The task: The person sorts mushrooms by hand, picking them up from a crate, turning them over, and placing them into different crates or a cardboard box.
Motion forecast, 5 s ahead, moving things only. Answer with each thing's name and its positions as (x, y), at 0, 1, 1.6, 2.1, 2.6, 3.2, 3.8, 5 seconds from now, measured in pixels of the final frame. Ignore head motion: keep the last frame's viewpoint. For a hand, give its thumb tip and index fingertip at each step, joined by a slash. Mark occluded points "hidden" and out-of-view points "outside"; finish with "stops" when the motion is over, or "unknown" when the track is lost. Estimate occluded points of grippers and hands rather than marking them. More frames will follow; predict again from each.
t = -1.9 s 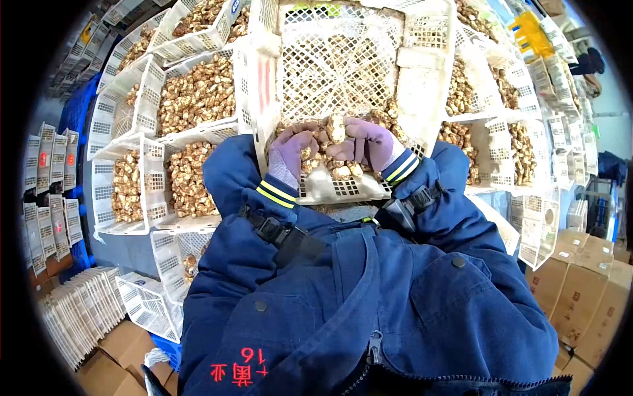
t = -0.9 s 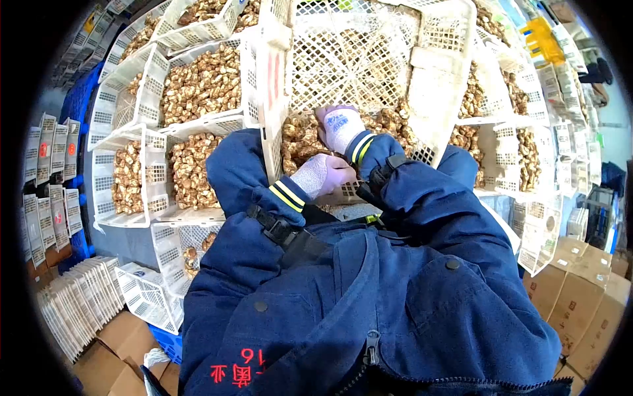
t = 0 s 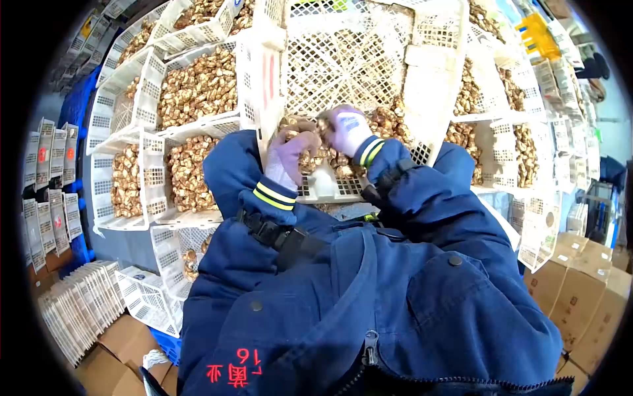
handful of brown mushrooms: (310, 156) (312, 151) (319, 155) (322, 153) (325, 159) (299, 146) (319, 156) (324, 171)
left hand: (314, 142)/(312, 125) (313, 136)/(318, 128) (324, 160)/(327, 134) (326, 135)/(324, 134) (330, 152)/(338, 141) (307, 147)/(313, 111) (324, 161)/(331, 141) (338, 159)/(345, 158)
right hand: (328, 128)/(325, 117) (369, 118)/(362, 114) (376, 124)/(378, 118) (362, 139)/(370, 128) (362, 128)/(357, 106) (371, 124)/(366, 114) (377, 113)/(367, 107) (389, 118)/(375, 143)

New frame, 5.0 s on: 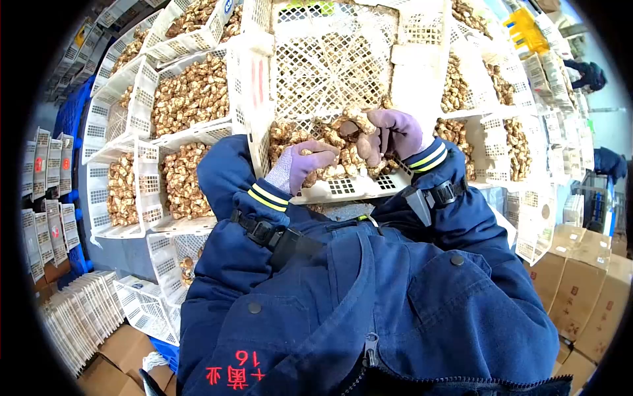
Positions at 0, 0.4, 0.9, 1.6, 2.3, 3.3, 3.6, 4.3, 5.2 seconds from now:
handful of brown mushrooms: (315, 170) (315, 170) (311, 162) (305, 155) (308, 157) (172, 165) (122, 56) hidden hidden
thick-stemmed mushroom: (360, 121) (361, 120) (324, 129) hidden hidden hidden hidden hidden hidden
slender tan mushroom: hidden hidden hidden (339, 121) (355, 119) hidden hidden hidden hidden
left hand: (328, 158)/(334, 157) (331, 160)/(335, 158) (312, 140)/(326, 120) (315, 167)/(314, 140) (314, 155)/(317, 136) (166, 152)/(164, 139) (100, 72)/(118, 67) (320, 116)/(331, 115) (339, 137)/(352, 127)
right hand: (375, 115)/(362, 140) (377, 113)/(362, 136) (342, 132)/(334, 120) (347, 125)/(343, 116) (362, 116)/(347, 116) (360, 122)/(352, 112) (357, 126)/(348, 118) (370, 149)/(368, 139) (351, 157)/(347, 151)

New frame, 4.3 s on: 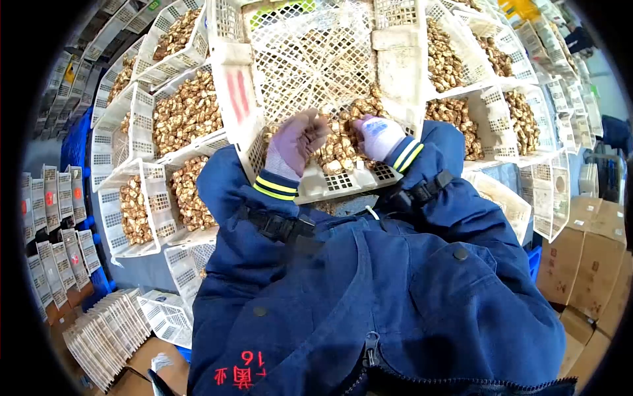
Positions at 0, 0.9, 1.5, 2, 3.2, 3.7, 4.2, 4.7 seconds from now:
handful of pale mushrooms: hidden (330, 137) (319, 137) (314, 145) (313, 146) (322, 143) (316, 141) (317, 145)
left hand: (300, 116)/(314, 113) (321, 134)/(336, 122) (323, 137)/(335, 127) (323, 145)/(334, 132) (313, 132)/(321, 118) (311, 121)/(336, 121) (298, 116)/(334, 121) (311, 126)/(331, 123)
right hand: (361, 141)/(358, 131) (344, 151)/(340, 145) (360, 143)/(366, 136) (362, 109)/(369, 109) (363, 135)/(357, 119) (352, 107)/(347, 99) (378, 137)/(374, 124) (377, 139)/(373, 129)

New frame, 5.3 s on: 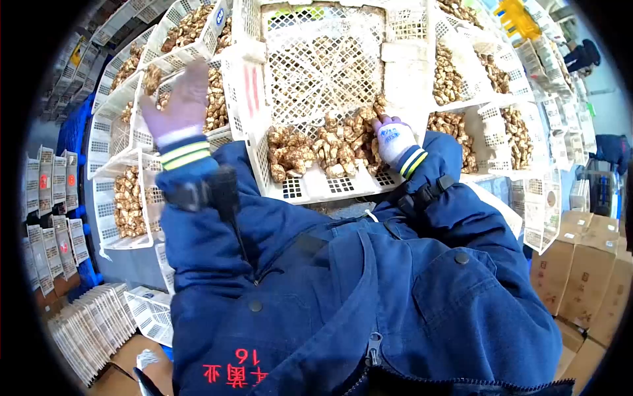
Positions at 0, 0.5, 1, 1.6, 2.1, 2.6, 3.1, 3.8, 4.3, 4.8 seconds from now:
small white-stemmed mushroom: hidden hidden (339, 138) (335, 134) (327, 154) (320, 150) (269, 142) hidden hidden hidden
white-stemmed mushroom: hidden hidden hidden hidden hidden hidden (350, 127) (323, 142) (289, 151) hidden
left hand: (144, 97)/(187, 69) (301, 112)/(321, 107) (326, 130)/(344, 125) (332, 138)/(340, 121) (338, 133)/(352, 127) (327, 141)/(328, 129) (260, 128)/(276, 111) (315, 145)/(322, 125) (272, 137)/(289, 119) (332, 158)/(339, 143)
right hand: (380, 139)/(378, 127) (380, 140)/(376, 127) (357, 114)/(349, 100) (366, 132)/(364, 125) (350, 133)/(332, 116) (356, 150)/(358, 141) (355, 129)/(346, 135) (377, 151)/(375, 143) (383, 156)/(370, 146) (373, 144)/(361, 134)

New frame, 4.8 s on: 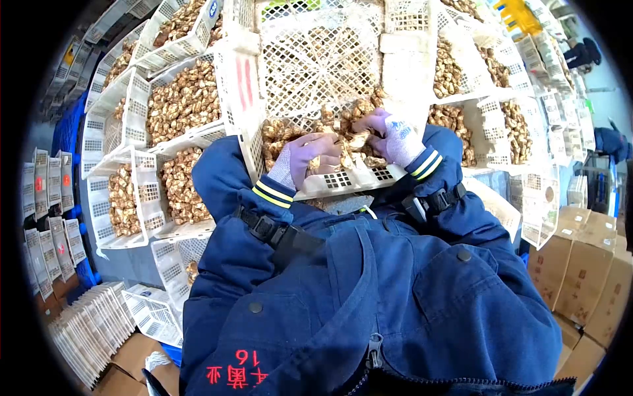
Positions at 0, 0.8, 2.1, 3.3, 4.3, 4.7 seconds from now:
left hand: (329, 153)/(335, 138) (316, 142)/(321, 130) (235, 94)/(265, 81) (172, 19)/(202, 24) (185, 122)/(203, 102) (190, 125)/(203, 106)
right hand: (372, 138)/(359, 128) (351, 121)/(340, 116) (339, 178)/(324, 167) (360, 119)/(352, 111) (305, 148)/(307, 133) (283, 157)/(288, 139)

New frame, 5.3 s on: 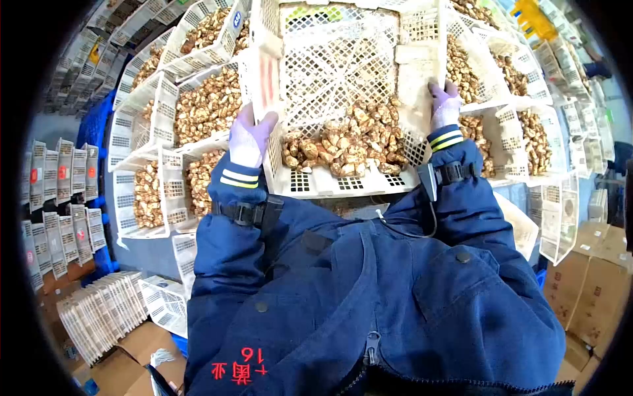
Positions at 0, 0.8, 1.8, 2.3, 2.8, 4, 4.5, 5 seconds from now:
brown oblong mushroom: hidden hidden hidden (296, 132) (301, 150) (320, 163) (317, 155) (315, 148)
curved tan mushroom: hidden hidden hidden hidden hidden hidden (346, 114) (319, 123)
left hand: (276, 112)/(270, 101) (271, 89)/(263, 75) (329, 137)/(335, 136) (287, 121)/(299, 112) (306, 133)/(311, 122) (327, 138)/(344, 134) (320, 125)/(336, 121) (287, 114)/(334, 112)
right hand: (432, 83)/(435, 79) (436, 84)/(437, 80) (357, 123)/(360, 114) (358, 150)/(343, 137) (353, 140)/(351, 134) (351, 136)/(325, 111) (345, 119)/(344, 110) (318, 128)/(320, 108)

